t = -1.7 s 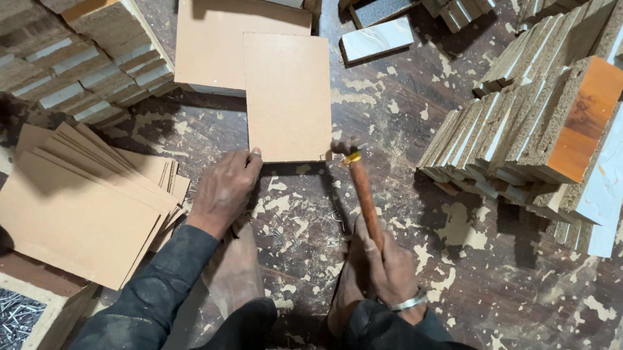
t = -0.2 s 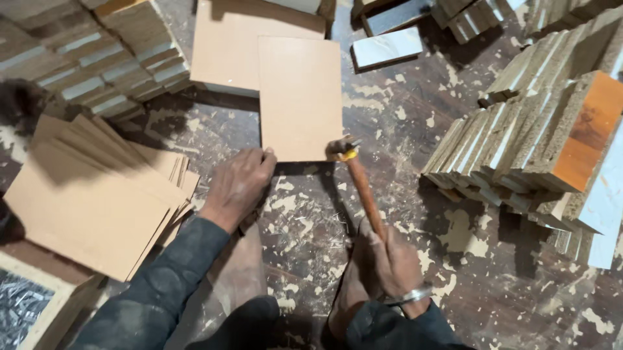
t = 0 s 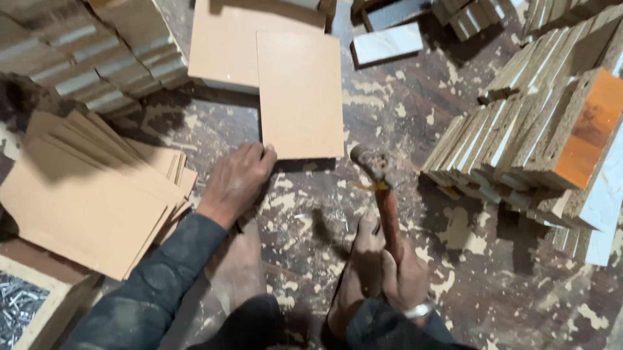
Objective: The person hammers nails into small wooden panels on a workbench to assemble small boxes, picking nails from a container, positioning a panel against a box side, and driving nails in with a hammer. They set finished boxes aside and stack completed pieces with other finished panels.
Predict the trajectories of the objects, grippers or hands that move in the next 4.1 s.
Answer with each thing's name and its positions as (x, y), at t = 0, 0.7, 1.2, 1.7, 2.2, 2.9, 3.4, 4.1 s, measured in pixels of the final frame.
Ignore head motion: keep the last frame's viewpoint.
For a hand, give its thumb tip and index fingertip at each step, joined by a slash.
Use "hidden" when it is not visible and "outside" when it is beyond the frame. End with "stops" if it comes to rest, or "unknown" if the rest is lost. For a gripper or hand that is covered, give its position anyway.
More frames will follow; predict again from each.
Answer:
wooden-handled hammer: (388, 214) (381, 227) (368, 228) (352, 220) (330, 206) (298, 185) (314, 200) (301, 195)
left hand: (258, 164)/(266, 151) (291, 209)/(284, 197) (291, 208)/(292, 206) (282, 205)/(289, 195) (278, 161)/(280, 154) (284, 160)/(282, 149) (288, 157)/(284, 150) (284, 164)/(281, 141)
right hand: (383, 246)/(386, 232) (382, 257)/(382, 251) (375, 260)/(376, 257) (371, 255)/(374, 250) (362, 241)/(362, 236) (359, 239)/(367, 224) (363, 241)/(370, 227) (361, 242)/(367, 229)

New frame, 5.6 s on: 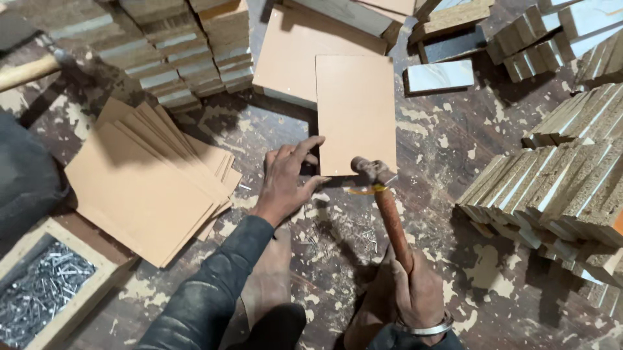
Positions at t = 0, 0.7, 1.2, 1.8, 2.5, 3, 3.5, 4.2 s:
wooden-handled hammer: (392, 224) (435, 205) stops
tan panel with attached white strip: (356, 115) (383, 154) (379, 236) (401, 179) (399, 184) (403, 168) (404, 166) (408, 163)
left hand: (326, 182)/(321, 135) (352, 200)/(349, 182) (358, 166)/(361, 167) (287, 201)/(285, 182) (348, 207)/(357, 197) (358, 185)/(363, 174) (353, 186)/(352, 173) (309, 216)/(315, 202)
right hand: (396, 261)/(402, 257) (445, 236)/(467, 216) (431, 240)/(425, 223) (416, 227)/(413, 217) (398, 231)/(395, 220) (391, 205)/(398, 193) (388, 208)/(407, 188) (379, 233)/(398, 211)

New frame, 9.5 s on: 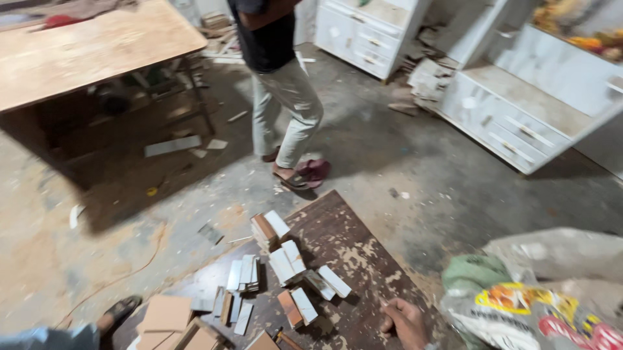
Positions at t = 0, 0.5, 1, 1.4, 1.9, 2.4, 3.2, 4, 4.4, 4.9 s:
tan panel with attached white strip: (263, 343) (263, 343) (263, 343) (263, 343) (263, 343) outside (261, 346) (257, 346) (257, 347) outside
orange-faced chipboard block: (290, 308) (290, 308) (290, 308) (290, 308) (290, 308) (290, 308) (290, 308) (286, 305) outside outside
right hand: (380, 297)/(379, 305) (369, 297)/(367, 305) (238, 334)/(246, 347) outside outside outside (268, 349)/(263, 343) (290, 317)/(292, 310) outside/(295, 347) outside

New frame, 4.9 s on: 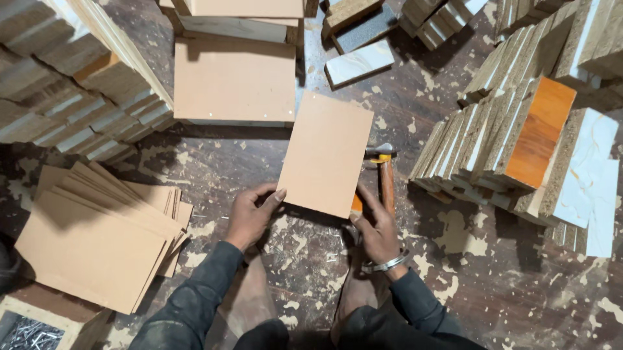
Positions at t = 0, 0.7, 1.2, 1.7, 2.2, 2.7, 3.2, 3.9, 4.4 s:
wooden-handled hammer: (387, 192) (387, 192) (387, 192) (387, 192) (387, 192) (387, 192) (387, 192) (393, 217) (392, 213)
tan panel with attached white strip: (326, 155) (330, 142) stops
left hand: (285, 189)/(289, 184) (294, 191)/(291, 180) (298, 191)/(293, 184) (278, 200)/(282, 193) (272, 199)/(279, 193) (273, 196)/(277, 194) (264, 229)/(267, 218) (262, 225)/(264, 225) (286, 251)/(292, 241)
right hand: (347, 206)/(355, 167) (352, 203)/(358, 174) (351, 200)/(360, 186) (356, 200)/(361, 190) (355, 198)/(362, 196) (353, 201)/(364, 197) (399, 214)/(404, 209) (380, 235)/(397, 215) (384, 229)/(381, 227)

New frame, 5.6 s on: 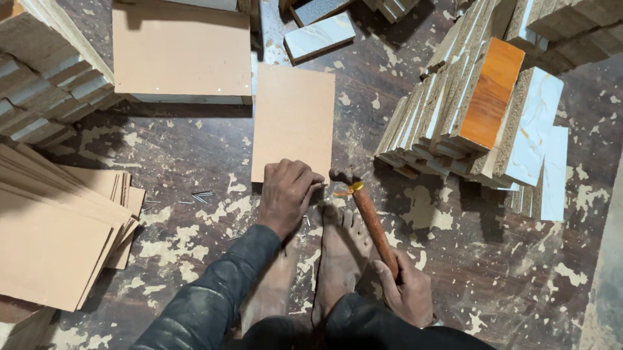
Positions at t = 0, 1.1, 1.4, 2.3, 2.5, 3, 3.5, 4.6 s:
wooden-handled hammer: (372, 224) (378, 215) (378, 195) (381, 203) (381, 203) (379, 206) (385, 240) (382, 232)
left hand: (318, 187)/(319, 179) (317, 189)/(315, 174) (265, 191)/(265, 171) (244, 192)/(265, 177) (247, 185)/(266, 173) (238, 187)/(265, 173) (242, 190)/(264, 171) (248, 184)/(265, 169)
right hand: (376, 261)/(384, 249) (382, 244)/(375, 254) (361, 217)/(370, 200) (330, 188)/(338, 187) (329, 187)/(337, 186) (357, 213)/(380, 198) (384, 245)/(375, 240) (374, 250)/(374, 246)

